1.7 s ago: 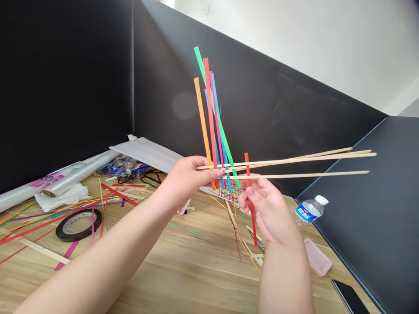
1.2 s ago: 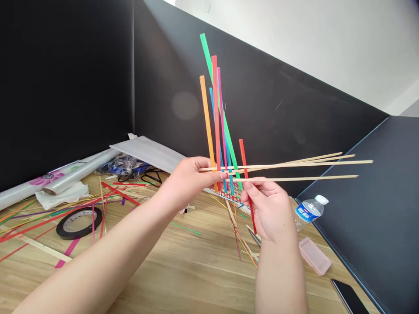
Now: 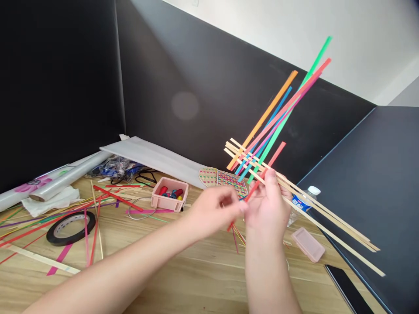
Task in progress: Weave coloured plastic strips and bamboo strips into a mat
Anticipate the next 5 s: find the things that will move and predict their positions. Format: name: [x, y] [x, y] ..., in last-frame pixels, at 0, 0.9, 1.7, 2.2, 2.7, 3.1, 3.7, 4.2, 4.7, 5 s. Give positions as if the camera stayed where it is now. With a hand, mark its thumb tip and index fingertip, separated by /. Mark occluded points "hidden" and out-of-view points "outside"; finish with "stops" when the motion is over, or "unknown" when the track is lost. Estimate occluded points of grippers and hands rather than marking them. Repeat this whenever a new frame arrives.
woven mat of coloured and bamboo strips: [249, 160] [263, 159] [234, 167] [238, 169] [240, 172] [244, 170] [246, 169] [246, 169] [242, 170] [238, 170]
red plastic strip: [257, 184] [277, 179] [267, 145] [276, 142] [291, 144] [294, 142] [303, 139] [295, 141] [289, 139] [279, 137]
left hand: [245, 197]/[233, 209] [253, 218]/[242, 230] [246, 200]/[240, 214] [243, 193]/[239, 200] [242, 198]/[244, 200] [243, 195]/[241, 204] [238, 189]/[244, 204] [237, 189]/[235, 195] stops
right hand: [271, 168]/[266, 174] [287, 168]/[280, 178] [257, 172]/[250, 187] [263, 173]/[256, 186] [266, 179]/[256, 185] [270, 176]/[260, 186] [274, 176]/[266, 191] [274, 175]/[266, 189] [270, 174]/[263, 183] [265, 174]/[259, 182]

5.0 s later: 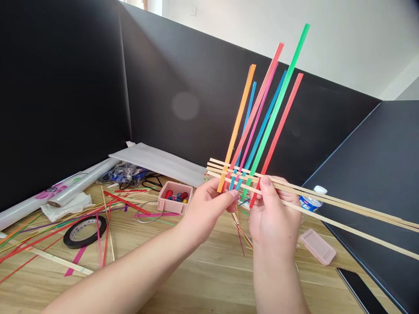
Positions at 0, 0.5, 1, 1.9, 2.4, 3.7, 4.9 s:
left hand: [238, 190]/[236, 195] [237, 191]/[231, 204] [235, 187]/[232, 188] [236, 189]/[232, 195] [234, 188]/[231, 194] [238, 192]/[240, 192] [243, 190]/[241, 190]

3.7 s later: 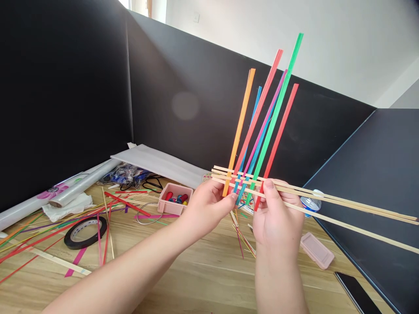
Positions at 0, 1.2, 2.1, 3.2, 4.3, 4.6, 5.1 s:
woven mat of coloured and bamboo strips: [243, 180] [238, 178] [237, 180] [228, 184] [236, 184] [235, 183] [225, 170]
red plastic strip: [276, 147] [275, 147] [274, 146] [263, 157] [257, 149] [254, 149] [238, 135]
left hand: [240, 195]/[242, 194] [244, 192]/[242, 192] [248, 196]/[247, 192] [238, 191]/[238, 187] [222, 170]/[219, 176] [232, 177]/[225, 177] [220, 167]/[213, 171]
right hand: [266, 178]/[264, 182] [262, 180]/[257, 183] [262, 181]/[256, 184] [249, 189]/[244, 190] [253, 179]/[253, 181] [252, 178]/[251, 180] [240, 183]/[244, 185]

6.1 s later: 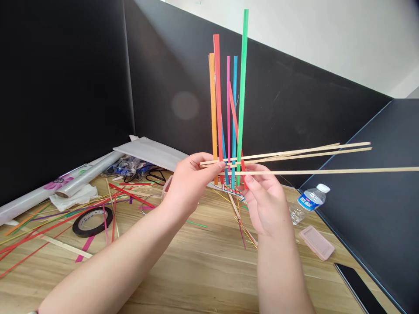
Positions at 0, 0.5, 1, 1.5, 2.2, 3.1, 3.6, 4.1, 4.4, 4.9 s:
woven mat of coloured and bamboo strips: [231, 165] [236, 170] [237, 171] [246, 179] [243, 175] [239, 171] [240, 173] [239, 173] [238, 174] [235, 171]
red plastic strip: [238, 136] [243, 130] [244, 136] [259, 138] [254, 142] [247, 145] [248, 146] [249, 148] [248, 150] [245, 147]
left hand: [226, 161]/[218, 167] [232, 165]/[225, 169] [236, 167]/[227, 171] [241, 172]/[224, 178] [235, 170]/[222, 176] [233, 165]/[220, 170] [232, 167]/[220, 171] [233, 167]/[223, 173] [232, 167]/[222, 174] [229, 165]/[217, 171]
right hand: [243, 173]/[245, 167] [249, 172]/[252, 173] [252, 174]/[254, 175] [265, 189]/[267, 173] [279, 176]/[279, 172] [267, 177]/[285, 163] [267, 177]/[282, 163] [264, 176]/[279, 167] [260, 178]/[279, 170] [244, 179]/[265, 164]

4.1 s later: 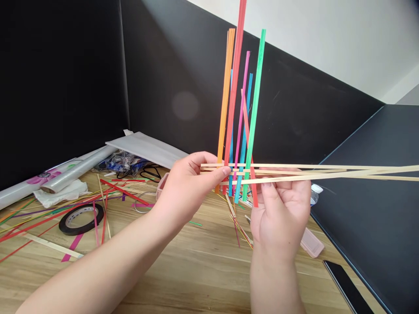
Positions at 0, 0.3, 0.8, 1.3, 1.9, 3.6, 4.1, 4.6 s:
woven mat of coloured and bamboo strips: [238, 172] [237, 172] [234, 169] [235, 170] [232, 162] [231, 154] [230, 167] [237, 180]
red plastic strip: [249, 147] [248, 148] [245, 145] [247, 144] [238, 129] hidden hidden [278, 205]
left hand: [232, 165]/[221, 171] [231, 165]/[220, 172] [228, 163]/[216, 169] [230, 163]/[219, 170] [225, 158]/[214, 165] [229, 161]/[223, 160] [225, 172]/[216, 170] [236, 185]/[227, 185]
right hand: [264, 176]/[279, 167] [260, 177]/[279, 170] [243, 178]/[265, 163] [244, 177]/[264, 168] [259, 174]/[265, 168] unknown

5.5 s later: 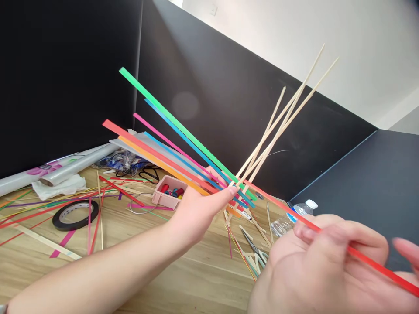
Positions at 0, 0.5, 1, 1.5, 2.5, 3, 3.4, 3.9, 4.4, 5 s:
woven mat of coloured and bamboo strips: [236, 187] [237, 187] [235, 186] [239, 191] [241, 197] [228, 194] [226, 201] [227, 207] [228, 208] [224, 212]
red plastic strip: [278, 229] [281, 237] [271, 246] [289, 244] [311, 228] [290, 234] [283, 216] [275, 199] [277, 202] [269, 198]

